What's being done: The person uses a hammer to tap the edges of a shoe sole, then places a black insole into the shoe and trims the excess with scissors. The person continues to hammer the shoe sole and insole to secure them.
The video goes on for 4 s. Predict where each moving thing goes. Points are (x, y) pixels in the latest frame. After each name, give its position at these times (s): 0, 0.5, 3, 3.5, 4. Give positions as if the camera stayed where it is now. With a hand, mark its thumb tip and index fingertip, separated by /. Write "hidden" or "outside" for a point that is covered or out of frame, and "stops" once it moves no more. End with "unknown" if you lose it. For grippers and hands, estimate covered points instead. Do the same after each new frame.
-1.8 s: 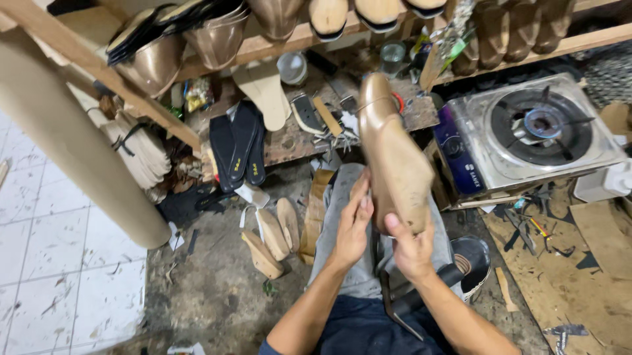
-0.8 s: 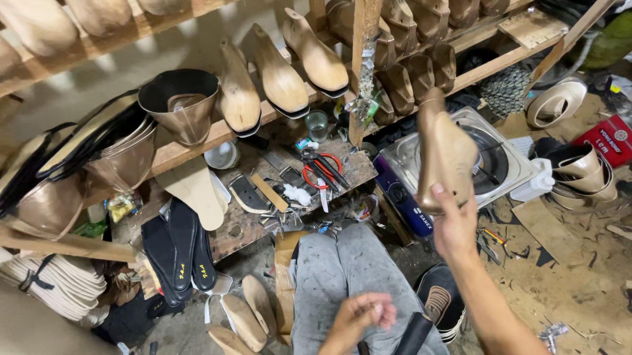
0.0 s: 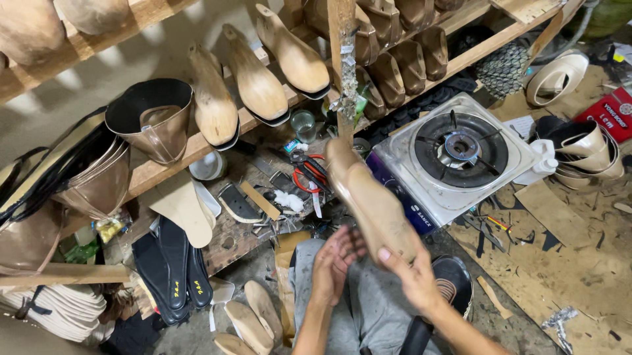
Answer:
bronze shoe on a wooden last: (371, 205) (322, 251) hidden hidden hidden
left hand: (336, 240)/(347, 224) (271, 239)/(307, 206) (341, 287)/(350, 268) (341, 289)/(350, 270) (285, 288)/(295, 256)
right hand: (383, 252)/(392, 220) (341, 303)/(345, 254) unknown

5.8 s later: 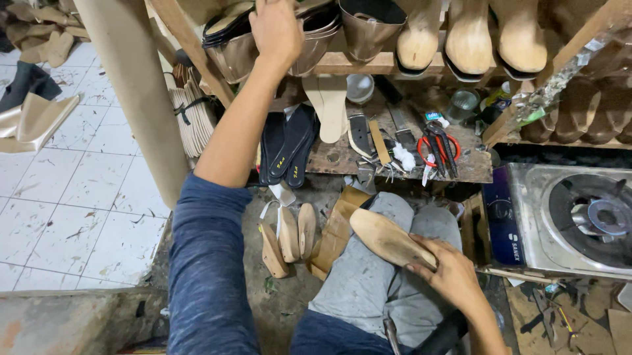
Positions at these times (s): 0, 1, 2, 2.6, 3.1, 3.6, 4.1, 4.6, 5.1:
bare wooden shoe last: (391, 240) (388, 237) (391, 237) (389, 233) (393, 228) (397, 188) (398, 184) (394, 183) (401, 203)
black insole with tan underside: (272, 146) hidden (273, 134) (266, 136) (377, 170) hidden hidden hidden (408, 146)
left hand: (301, 19)/(294, 6) (317, 52)/(308, 45) (279, 148)/(259, 143) (270, 162)/(255, 139) (358, 202)/(393, 200) (374, 156)/(415, 160) (371, 156)/(415, 160) (370, 159)/(410, 162) (368, 174)/(412, 170)
right hand: (410, 268)/(414, 235) (406, 265)/(411, 235) (413, 262)/(414, 230) (414, 265)/(414, 230) (394, 263)/(412, 232) (412, 262)/(430, 230) (411, 251)/(427, 231) (408, 254)/(426, 229) (411, 291)/(410, 250)

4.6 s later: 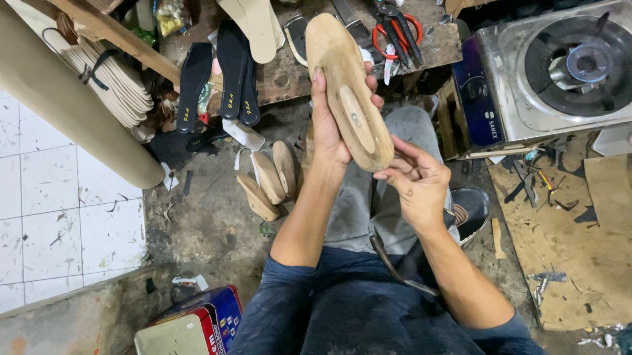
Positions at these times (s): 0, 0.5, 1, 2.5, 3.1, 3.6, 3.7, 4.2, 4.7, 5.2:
bare wooden shoe last: (349, 94) (361, 116) (366, 130) (390, 138) (386, 122) (390, 121) (391, 121) (386, 122) (392, 119) (399, 115)
black insole with tan underside: hidden (342, 40) (344, 58) (368, 130) (383, 135) (389, 134) (390, 135) (388, 136) (390, 132) (395, 125)
left hand: (313, 72)/(362, 63) (314, 92)/(366, 73) (320, 111)/(373, 84) (372, 140)/(375, 133) (378, 147)/(379, 137) (377, 147)/(380, 136) (381, 147)/(383, 138) (379, 150)/(382, 139) (376, 144)/(378, 135) (380, 135)/(381, 126)
right hand: (381, 168)/(395, 136) (390, 205)/(383, 163) (392, 218)/(385, 171) (406, 142)/(389, 133) (361, 18)/(358, 14) (368, 15)/(369, 12) (367, 19)/(371, 16) (360, 24)/(360, 22) (377, 63)/(373, 56) (388, 130)/(391, 126)

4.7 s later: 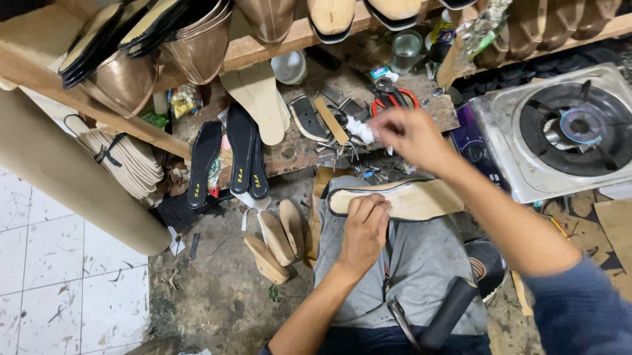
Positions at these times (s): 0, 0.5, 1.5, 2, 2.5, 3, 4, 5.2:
bare wooden shoe last: (400, 188) (407, 185) (413, 187) (410, 186) (411, 185) (410, 184) (420, 173) (364, 208)
black insole with tan underside: (400, 201) (404, 194) (409, 196) (407, 194) (407, 194) (407, 194) (415, 165) (341, 143)
cobbler's hammer with black handle: (444, 316) (444, 316) (454, 241) (444, 233) (447, 233) (455, 248) (468, 351) (472, 350)
left hand: (387, 213)/(388, 205) (389, 204)/(390, 196) (401, 205)/(401, 198) (400, 206)/(400, 198) (407, 209)/(390, 178) (406, 208)/(391, 175) (393, 210)/(398, 172) (354, 172)/(348, 156)
right hand: (379, 135)/(375, 129) (397, 198)/(400, 194) (442, 257)/(449, 236) (435, 246)/(435, 233) (435, 246)/(433, 238) (435, 247)/(434, 237) (490, 288)/(492, 292) (407, 267)/(390, 228)

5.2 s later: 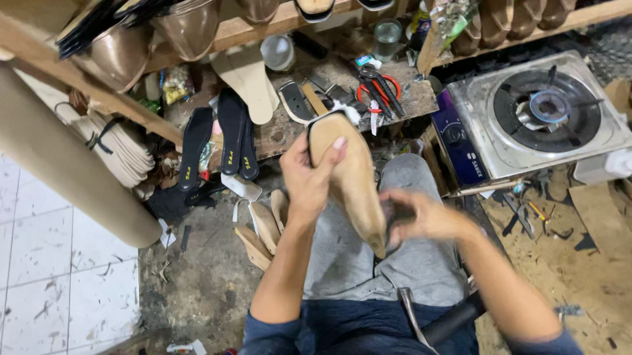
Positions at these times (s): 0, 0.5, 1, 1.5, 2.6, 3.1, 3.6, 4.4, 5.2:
bare wooden shoe last: (349, 179) (320, 201) (351, 212) (362, 218) (371, 240) (369, 249) (349, 255) (352, 248) (400, 228)
black insole with tan underside: (326, 117) (296, 153) (336, 156) (350, 160) (369, 166) (370, 184) (356, 206) (363, 186) (325, 149)
red-handled scissors: (376, 90) (376, 90) (376, 90) (379, 86) (417, 231) (440, 236) (458, 239) (452, 222) (467, 183)
black metal pincers: (380, 91) (378, 86) (414, 77) (419, 89) stops
left hand: (339, 144)/(333, 131) (310, 170)/(307, 164) (348, 178)/(345, 170) (363, 185)/(359, 175) (375, 198)/(377, 184) (386, 220)/(387, 202) (384, 238)/(385, 220) (373, 218)/(372, 201) (406, 293)/(402, 251)
right hand: (392, 240)/(375, 205) (381, 110)/(386, 100) (409, 108)/(413, 89) (383, 102)/(388, 86) (408, 228)/(425, 225) (420, 238)/(439, 228) (448, 245)/(465, 230) (430, 236)/(445, 229) (432, 196)/(440, 181)

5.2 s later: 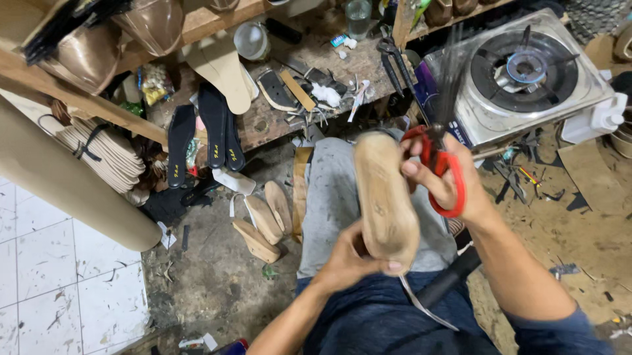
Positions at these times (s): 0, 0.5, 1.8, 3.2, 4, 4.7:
bare wooden shoe last: (385, 202) (269, 142) (275, 136) (251, 144) (352, 173) (363, 167)
black insole with tan underside: (302, 131) (278, 112) (290, 111) hidden hidden hidden
red-handled scissors: (439, 148) (380, 201) (378, 196) (352, 78) (352, 71) (352, 71)
left hand: (396, 264)/(391, 226) (338, 168)/(311, 145) (338, 189)/(314, 158) (299, 152)/(285, 143) (414, 209)/(411, 187) (353, 168)/(333, 145)
right hand: (412, 167)/(419, 152) (369, 213)/(370, 192) (373, 198)/(389, 195) (354, 77)/(359, 59) (399, 171)/(404, 170) (403, 162)/(408, 163)

